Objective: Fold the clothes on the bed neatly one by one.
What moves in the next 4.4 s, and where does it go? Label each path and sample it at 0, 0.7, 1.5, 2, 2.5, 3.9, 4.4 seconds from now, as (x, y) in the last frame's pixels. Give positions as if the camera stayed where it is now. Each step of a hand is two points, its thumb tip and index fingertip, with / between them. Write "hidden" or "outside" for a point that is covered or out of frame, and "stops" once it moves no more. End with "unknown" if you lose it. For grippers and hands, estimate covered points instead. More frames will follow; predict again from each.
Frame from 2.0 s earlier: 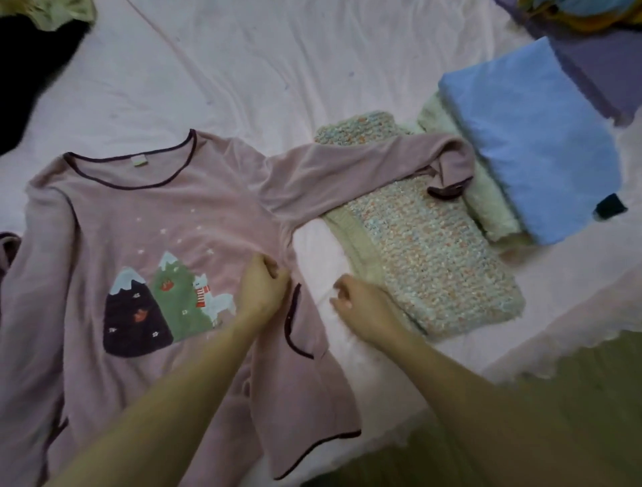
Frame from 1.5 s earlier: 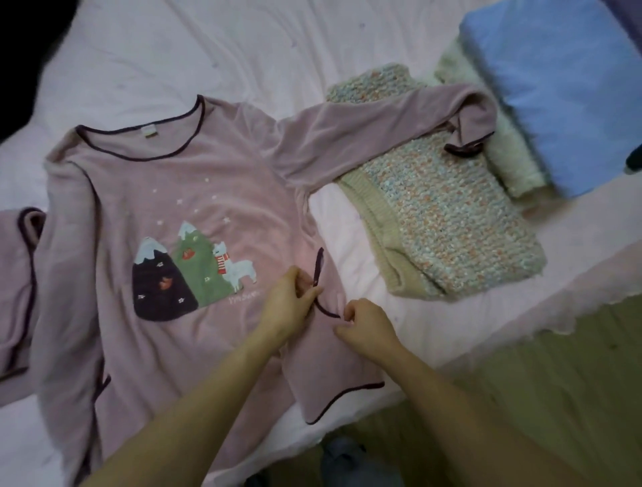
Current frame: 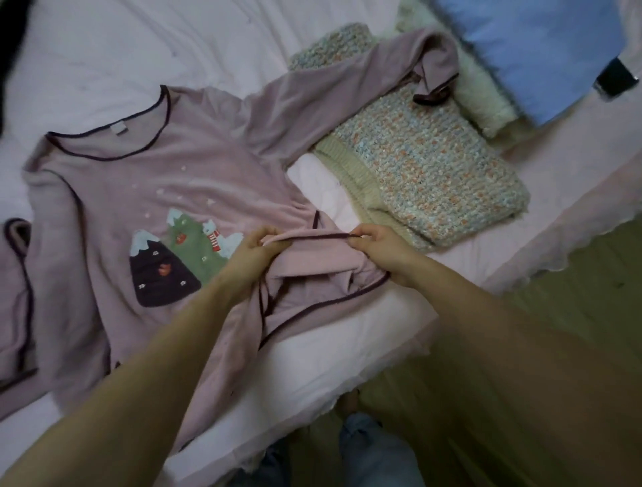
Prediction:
pink pajama top with mountain applique: (196, 271) (191, 272) (202, 271) (208, 275) (211, 273) (195, 281) (171, 307)
left hand: (287, 243)/(288, 241) (341, 284)/(316, 266) (336, 320)/(341, 310) (353, 319)/(337, 319) (345, 246)/(344, 240) (185, 437)/(163, 429) (107, 432)/(109, 428)
right hand: (345, 241)/(345, 244) (345, 242)/(342, 252) (438, 299)/(415, 288) (414, 318)/(402, 309) (395, 281)/(408, 295) (233, 410)/(219, 396) (186, 373)/(178, 368)

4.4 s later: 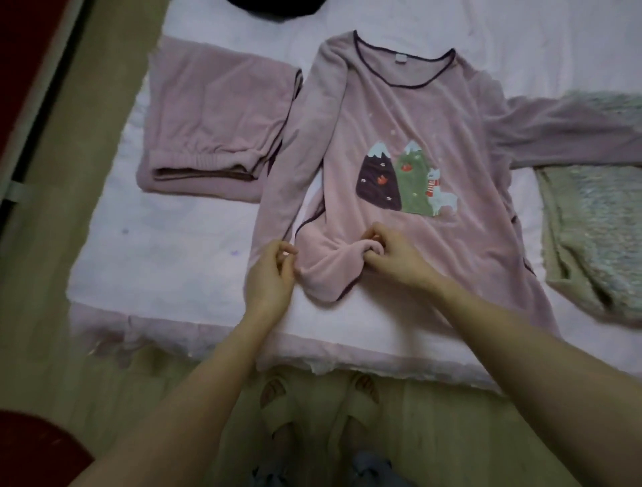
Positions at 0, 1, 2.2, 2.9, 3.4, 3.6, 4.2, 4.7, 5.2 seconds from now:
pink pajama top with mountain applique: (409, 199) (420, 192) (408, 210) (406, 229) (403, 240) (407, 232) (425, 236) (439, 241) (429, 241)
left hand: (290, 254)/(293, 252) (331, 228)/(328, 229) (228, 285)/(242, 297) (237, 356)/(242, 340) (330, 364)/(335, 348) (421, 377)/(428, 358) (449, 366)/(459, 307) (456, 370)/(506, 344) (411, 323)/(408, 313)
right hand: (367, 256)/(363, 248) (346, 249)/(352, 245) (386, 300)/(385, 303) (407, 381)/(387, 364) (449, 383)/(441, 366) (532, 374)/(536, 354) (585, 355)/(573, 332) (628, 381)/(597, 350) (535, 356)/(523, 351)

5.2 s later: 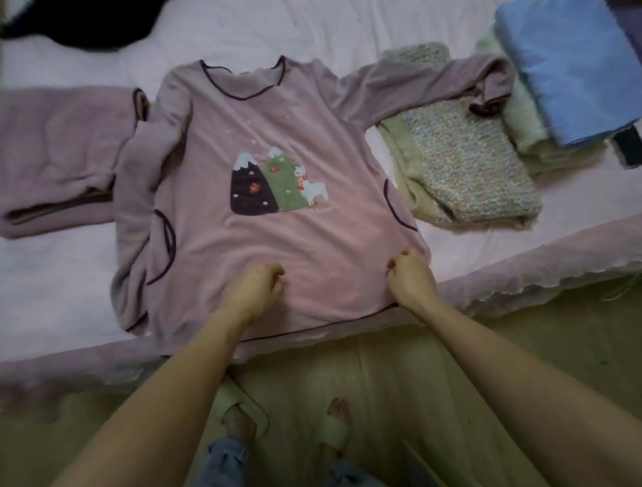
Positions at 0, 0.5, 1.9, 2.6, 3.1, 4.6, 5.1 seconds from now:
pink pajama top with mountain applique: (278, 203) (237, 188) (189, 150) (238, 181) (212, 158) (149, 163) (151, 173)
left hand: (281, 277)/(283, 270) (118, 227)/(120, 241) outside (111, 131)/(102, 112) (94, 88)/(86, 97) outside outside
right hand: (395, 270)/(390, 270) (151, 195)/(161, 186) (80, 118)/(69, 123) (155, 98)/(149, 93) (144, 60)/(143, 62) (22, 171)/(32, 143) (32, 151)/(27, 152)

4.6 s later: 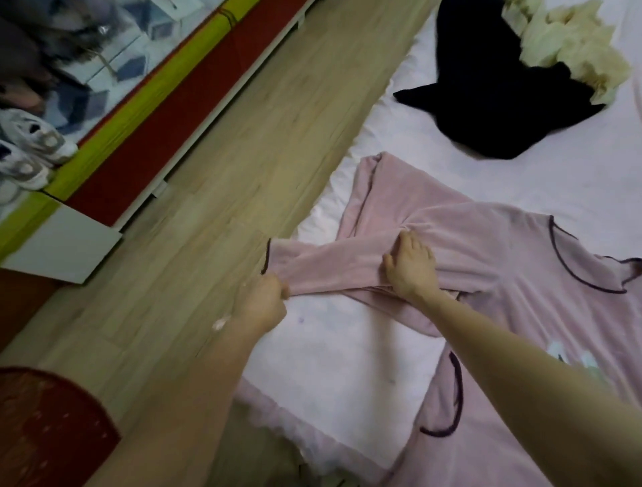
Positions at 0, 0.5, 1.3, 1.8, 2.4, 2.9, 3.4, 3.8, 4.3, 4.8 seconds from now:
pink pajama top with mountain applique: (572, 392) (549, 385) (566, 341) (604, 378) (627, 439) (599, 440) (562, 438) (571, 428) (563, 405) (578, 406)
left hand: (273, 297)/(287, 287) (284, 240)/(270, 239) (239, 205)/(228, 214) (385, 177)/(397, 184) outside outside (581, 425)/(619, 390) (513, 325)/(544, 305) (483, 290)/(480, 289) (490, 297)/(494, 265)
right hand: (389, 253)/(405, 231) (401, 237)/(391, 230) (384, 211)/(396, 198) (430, 165)/(396, 189) outside outside outside (592, 385)/(587, 364) (506, 218)/(499, 225) (529, 277)/(538, 263)

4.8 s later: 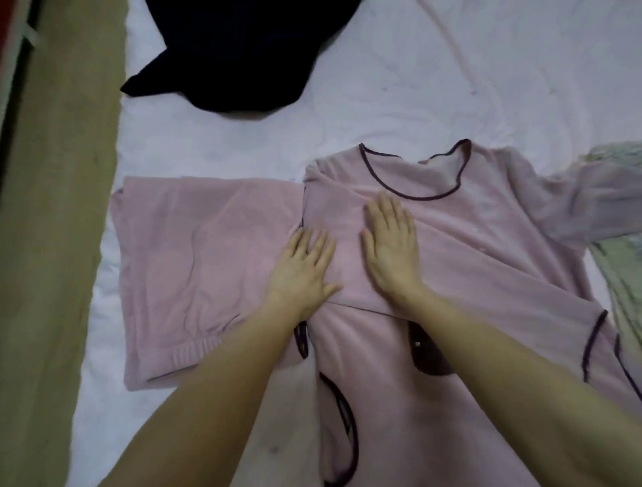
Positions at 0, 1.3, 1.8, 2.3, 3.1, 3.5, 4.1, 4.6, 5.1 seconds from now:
pink pajama top with mountain applique: (466, 346) (474, 336) (521, 357) (480, 347) (465, 353) (462, 357) (445, 352) (453, 347) (457, 350)
left hand: (342, 275)/(331, 234) (582, 268)/(549, 222) (567, 141)/(553, 168) (406, 241)/(426, 266) (360, 340)/(341, 343) (401, 320)/(388, 299) (489, 221)/(481, 221) (481, 220)/(469, 198) (502, 314)/(487, 264)
right hand: (368, 230)/(373, 205) outside (635, 167)/(633, 148) (509, 318)/(465, 304) (481, 352)/(484, 342) (501, 324)/(494, 306) (515, 194)/(501, 189) (530, 179)/(527, 163) (557, 266)/(545, 257)

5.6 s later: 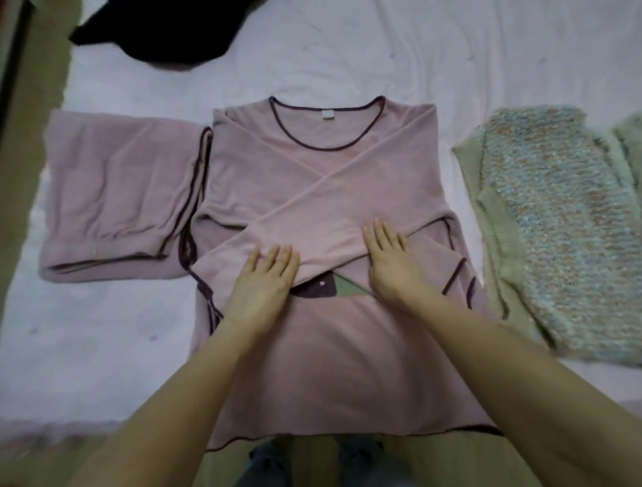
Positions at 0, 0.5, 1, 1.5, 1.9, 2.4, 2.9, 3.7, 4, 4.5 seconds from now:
pink pajama top with mountain applique: (334, 281) (325, 284) (323, 285) (323, 288) (330, 283) (330, 283) (330, 283) (329, 273) (331, 262) (325, 232)
left hand: (274, 283)/(283, 265) (272, 288)/(251, 296) (274, 321)/(276, 292) (259, 303)/(249, 280) (253, 330)/(239, 276) (283, 464)/(290, 404) (264, 426)/(290, 384) (220, 344)/(233, 323) (243, 316)/(253, 302) (242, 236)/(251, 227)
right hand: (377, 258)/(370, 222) (338, 274)/(338, 239) (318, 290)/(314, 262) (304, 272)/(309, 240) (283, 312)/(287, 267) (410, 452)/(395, 388) (428, 420)/(396, 383) (448, 366)/(445, 339) (424, 356)/(410, 325) (422, 232)/(417, 217)

